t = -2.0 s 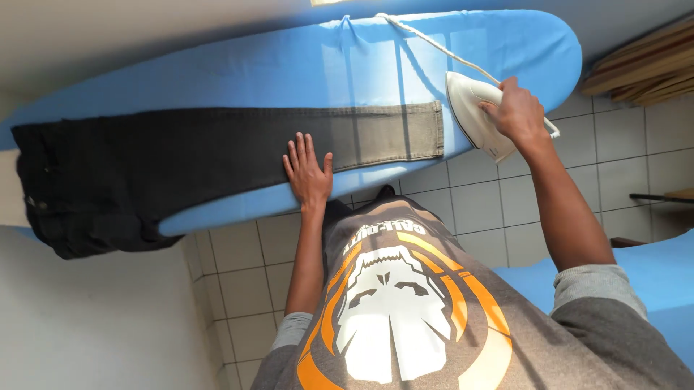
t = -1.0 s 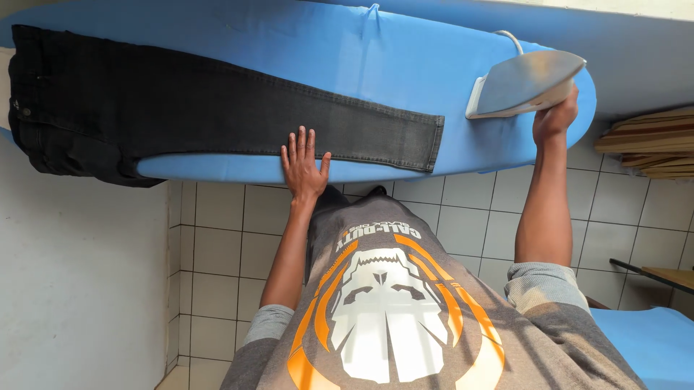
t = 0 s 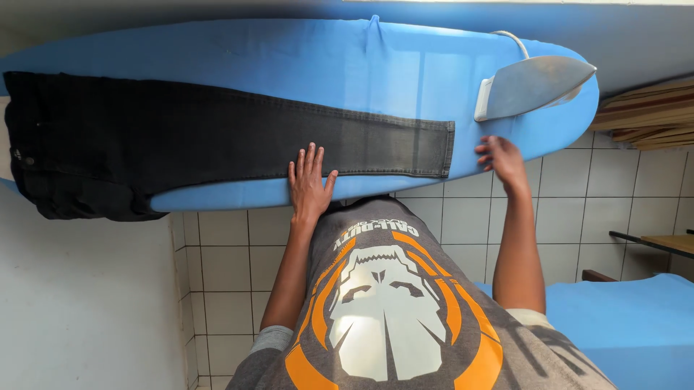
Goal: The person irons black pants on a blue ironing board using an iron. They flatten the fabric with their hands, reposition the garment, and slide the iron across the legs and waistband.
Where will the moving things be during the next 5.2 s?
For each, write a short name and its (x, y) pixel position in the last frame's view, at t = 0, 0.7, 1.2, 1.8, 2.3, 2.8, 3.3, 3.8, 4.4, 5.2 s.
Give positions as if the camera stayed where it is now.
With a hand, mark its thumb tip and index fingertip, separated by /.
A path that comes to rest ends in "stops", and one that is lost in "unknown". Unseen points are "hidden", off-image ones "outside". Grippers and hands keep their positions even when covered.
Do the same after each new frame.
black pants: (190, 139) (215, 144) (216, 149) (244, 152) (246, 157) (238, 163) (263, 160) (261, 162) (260, 171) (248, 178)
left hand: (336, 172)/(319, 148) (303, 149)/(283, 126) (303, 144)/(287, 119) (337, 149)/(318, 123) (341, 150)/(322, 126) (281, 159)/(249, 144) (209, 166)/(181, 148) (103, 170)/(85, 173) (75, 164)/(71, 168) (217, 186)/(197, 158)
right hand: (493, 138)/(484, 141) (451, 141)/(451, 146) (453, 148)/(450, 147) (486, 152)/(482, 150) (485, 146)/(487, 152) (470, 165)/(486, 155) (297, 162)/(297, 142) (284, 162)/(285, 140) (273, 168)/(275, 145) (267, 171)/(270, 148)

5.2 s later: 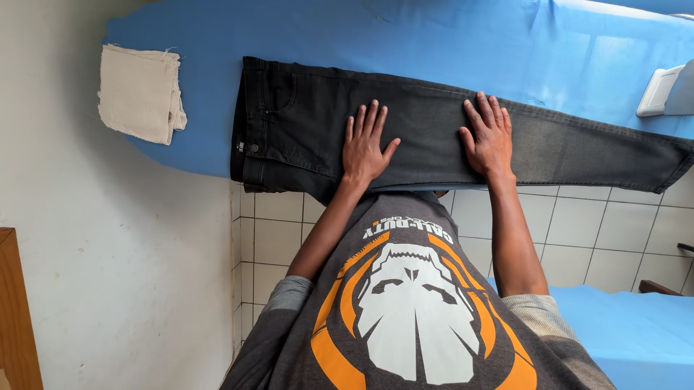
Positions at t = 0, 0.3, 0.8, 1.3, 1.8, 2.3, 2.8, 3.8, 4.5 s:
black pants: (418, 134) (415, 131) (412, 130) (412, 128) (409, 125) (418, 128) (421, 134) (391, 138) (369, 130)
left hand: (399, 139)/(383, 105) (373, 118)/(362, 85) (340, 101)/(329, 67) (361, 111)/(339, 82) (336, 126)/(310, 97) (397, 124)/(382, 89) (391, 87)/(367, 57) (460, 133)/(448, 100) (488, 121)/(466, 91)
right hand: (460, 127)/(467, 102) (460, 125)/(466, 100) (462, 125)/(467, 99) (463, 124)/(468, 98) (464, 123)/(469, 97) (462, 124)/(466, 99) (463, 128)/(467, 102) (478, 128)/(482, 102) (669, 146)/outside

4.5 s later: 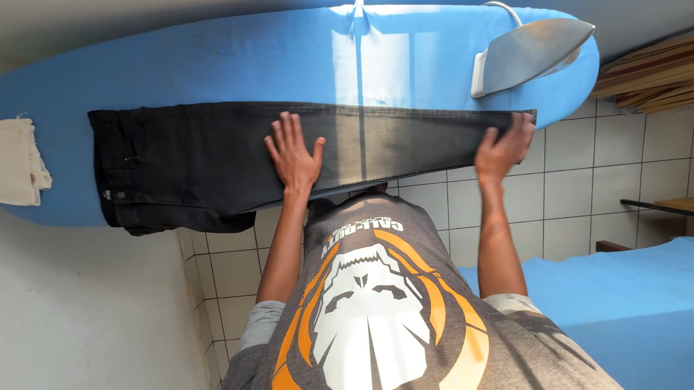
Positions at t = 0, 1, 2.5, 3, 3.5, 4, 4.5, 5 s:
white clothes iron: (529, 56) (529, 56) (396, 143) (333, 182) (264, 203) (241, 216) (238, 182) (234, 141)
black pants: (271, 157) (271, 159) (233, 182) stops
left hand: (323, 138)/(297, 115) (360, 135)/(335, 112) (243, 176)/(213, 163) (198, 182)/(169, 171) (155, 183)/(127, 166) (137, 178)/(110, 161) (127, 178)/(99, 161) (179, 191)/(159, 171)
right hand: (490, 128)/(513, 111) (512, 115)/(524, 107) (370, 158)/(376, 138) (297, 215)/(307, 192) (210, 240)/(220, 218) (180, 254)/(189, 229) (169, 213)/(188, 198) (161, 161)/(181, 153)

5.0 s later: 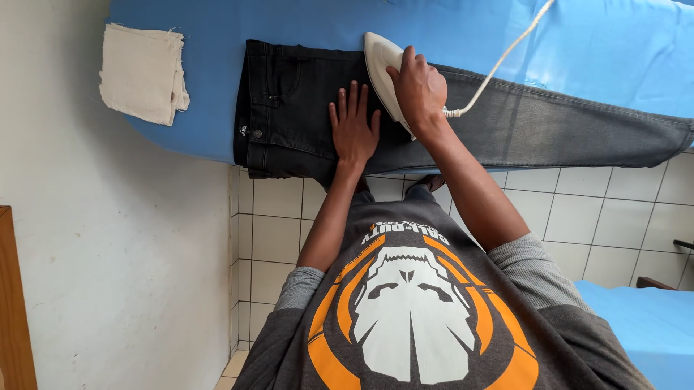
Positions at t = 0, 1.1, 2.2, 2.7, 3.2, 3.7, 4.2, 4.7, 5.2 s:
white clothes iron: (394, 79) (444, 104) (445, 146) (491, 155) (439, 170) (362, 164) (362, 108) (381, 84) (417, 102)
left hand: (376, 110)/(361, 85) (377, 103)/(358, 79) (377, 104)/(357, 80) (354, 104)/(331, 78) (320, 103)/(297, 79) (298, 102)/(293, 80) (351, 151)/(326, 128) (377, 149)/(344, 127) (313, 141)/(264, 133)
right hand: (388, 70)/(410, 65) (442, 94)/(465, 87) (444, 143)/(464, 132) (490, 150)/(515, 150) (437, 167)/(458, 161) (354, 169)/(369, 155) (355, 105)/(369, 87) (374, 76)/(389, 60) (414, 100)/(417, 74)

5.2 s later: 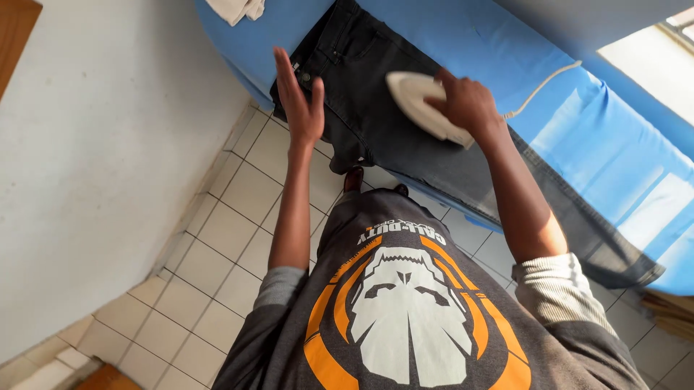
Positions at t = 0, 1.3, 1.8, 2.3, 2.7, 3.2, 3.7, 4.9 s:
white clothes iron: (429, 106) (354, 125) (326, 105) (330, 111) (317, 93) (317, 59) (328, 73) (355, 75)
black pants: (439, 139) (439, 139) (419, 150) (411, 148) (413, 150) (408, 144) (412, 142) (434, 144)
left hand: (321, 83)/(283, 53) (284, 92)/(280, 92) (291, 103)/(285, 109) (287, 102)/(282, 109) (285, 102)/(279, 108) (277, 95)/(272, 102) (276, 95)/(273, 104) (326, 38)/(320, 53)
right hand: (427, 99)/(440, 79) (352, 125)/(364, 103) (325, 107)/(341, 88) (325, 107)/(342, 90) (315, 96)/(334, 80) (315, 55)/(336, 41) (324, 70)/(345, 61) (352, 72)/(373, 60)

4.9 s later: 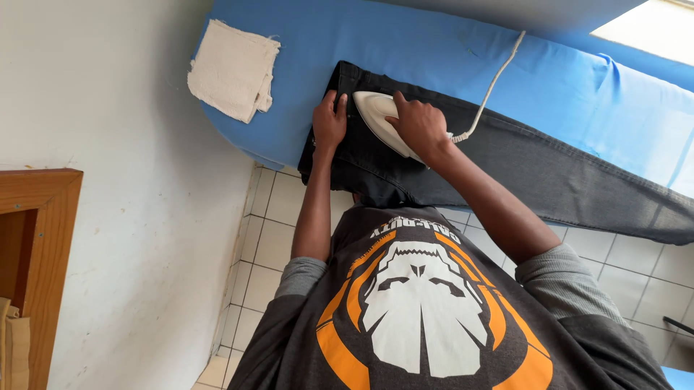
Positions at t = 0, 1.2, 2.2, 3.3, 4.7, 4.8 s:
white clothes iron: (389, 122) (398, 120) (441, 127) (382, 96) (415, 111) (416, 100)
left hand: (346, 94)/(341, 108) (337, 95)/(335, 97) (337, 94)/(334, 95) (331, 93)/(331, 95) (348, 97)/(336, 85) (380, 118)/(367, 97)
right hand: (386, 121)/(402, 103) (397, 119)/(411, 100) (441, 125)/(456, 107) (380, 93)/(392, 74) (413, 105)/(430, 92) (414, 96)/(431, 83)

